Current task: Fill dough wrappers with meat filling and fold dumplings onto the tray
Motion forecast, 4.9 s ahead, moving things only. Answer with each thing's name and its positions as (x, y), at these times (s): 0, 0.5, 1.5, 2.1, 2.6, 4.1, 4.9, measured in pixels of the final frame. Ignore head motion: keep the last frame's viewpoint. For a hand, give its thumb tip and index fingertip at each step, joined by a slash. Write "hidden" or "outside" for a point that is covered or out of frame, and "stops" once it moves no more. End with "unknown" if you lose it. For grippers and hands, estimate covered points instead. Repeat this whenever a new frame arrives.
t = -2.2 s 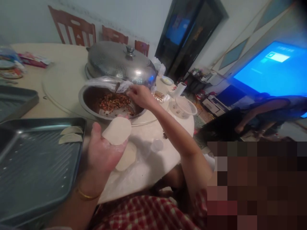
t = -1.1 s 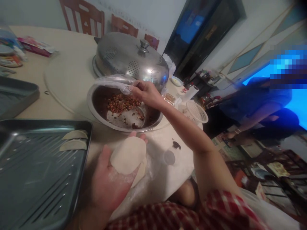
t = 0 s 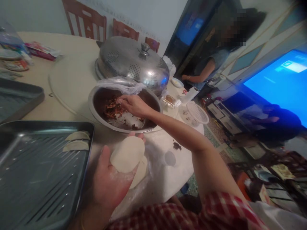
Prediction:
metal spoon: (117, 105) (127, 98) (147, 167) (140, 170) (161, 154) (146, 161) (126, 101)
right hand: (118, 100)/(117, 105) (144, 91)/(140, 93) (164, 196)/(157, 189) (175, 189)/(160, 185) (194, 161)/(187, 160) (173, 179)/(163, 181) (128, 100)/(126, 101)

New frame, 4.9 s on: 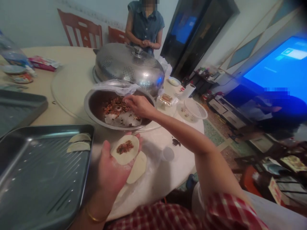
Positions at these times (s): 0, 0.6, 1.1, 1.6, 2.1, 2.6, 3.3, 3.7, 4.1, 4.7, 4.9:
round dough wrapper (dumpling): (125, 149) (125, 149) (124, 147) (126, 146) (126, 146) (126, 147) (129, 148) (145, 169) (148, 175) (149, 170) (149, 167)
metal spoon: (122, 102) (113, 105) (129, 104) (138, 148) (138, 149) (135, 101) (126, 99) stops
left hand: (111, 141)/(128, 133) (109, 143)/(126, 134) (108, 142)/(125, 133) (106, 140)/(128, 132) (106, 140)/(127, 131) (108, 140)/(127, 133) (110, 139)/(131, 134) (130, 155)/(148, 150) (134, 162)/(150, 154) (135, 156)/(154, 149) (133, 156)/(153, 147)
right hand: (123, 100)/(122, 102) (112, 99)/(114, 106) (145, 93)/(141, 98) (165, 161)/(153, 158) (166, 159)/(154, 157) (142, 92)/(140, 95) (163, 98)/(158, 96) (175, 155)/(171, 149) (174, 150)/(170, 144) (162, 180)/(157, 161) (162, 198)/(157, 174)

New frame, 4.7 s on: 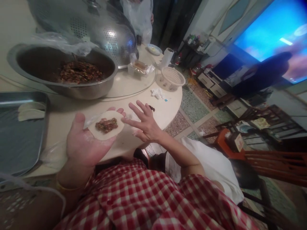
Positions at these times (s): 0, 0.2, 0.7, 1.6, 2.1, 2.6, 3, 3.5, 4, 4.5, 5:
round dough wrapper (dumpling): (106, 125) (106, 123) (110, 125) (117, 131) (108, 129) (111, 130) (116, 130) (115, 130) (106, 129) (99, 125) (103, 126)
left hand: (82, 111)/(112, 109) (80, 111)/(110, 106) (84, 113)/(112, 108) (94, 119)/(117, 116) (98, 121)/(118, 114) (85, 121)/(108, 113) (94, 118)/(117, 116) (96, 119)/(115, 112) (91, 118)/(114, 111) (70, 115)/(99, 108) (73, 116)/(101, 108)
right hand: (125, 136)/(119, 120) (124, 148)/(118, 130) (111, 163)/(105, 140) (137, 113)/(136, 110) (107, 138)/(106, 129) (118, 132)/(114, 118) (136, 113)/(136, 113) (119, 128)/(115, 121) (99, 146)/(99, 131) (95, 168)/(87, 139) (98, 165)/(94, 138)

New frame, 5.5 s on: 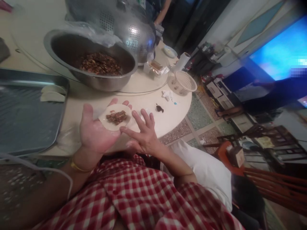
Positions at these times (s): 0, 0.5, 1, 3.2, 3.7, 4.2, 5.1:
round dough wrapper (dumpling): (116, 118) (118, 120) (122, 127) (120, 141) (122, 143) (124, 140) (124, 132)
left hand: (87, 102)/(116, 100) (94, 103)/(120, 102) (105, 108)/(125, 108) (126, 136)/(129, 130) (128, 133)/(132, 134) unknown
right hand: (122, 144)/(120, 129) (143, 114)/(133, 114) (144, 123)/(137, 119) (127, 144)/(128, 145) (130, 137)/(131, 138) (130, 133)/(131, 127) (134, 126)/(132, 127)

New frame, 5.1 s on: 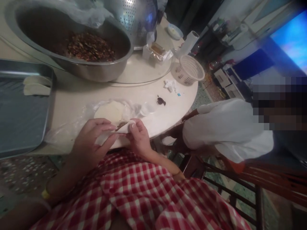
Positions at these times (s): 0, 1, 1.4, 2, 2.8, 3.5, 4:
left hand: (115, 133)/(115, 130) (116, 136)/(120, 135) (116, 135)/(120, 132) (112, 125)/(114, 126) (114, 126)/(116, 124) (112, 124)/(116, 127) (111, 125)/(112, 125)
right hand: (131, 123)/(129, 123) (126, 129)/(120, 122) (125, 128)/(121, 122) (127, 127)/(122, 121) (122, 129)/(117, 129) (117, 127)/(117, 122) (122, 122)/(121, 122)

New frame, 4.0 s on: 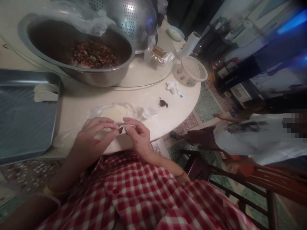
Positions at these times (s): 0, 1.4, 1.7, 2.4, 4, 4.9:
round dough wrapper (dumpling): (121, 130) (120, 127) (120, 126) (119, 125) (128, 129) (120, 132)
left hand: (114, 129)/(116, 129) (115, 126)/(116, 127) (115, 125)/(114, 123) (111, 127)/(110, 127) unknown
right hand: (125, 126)/(124, 125) (122, 125)/(119, 123) (127, 122)/(121, 118) (133, 121)/(124, 117) (138, 117)/(127, 119) (133, 123)/(123, 121)

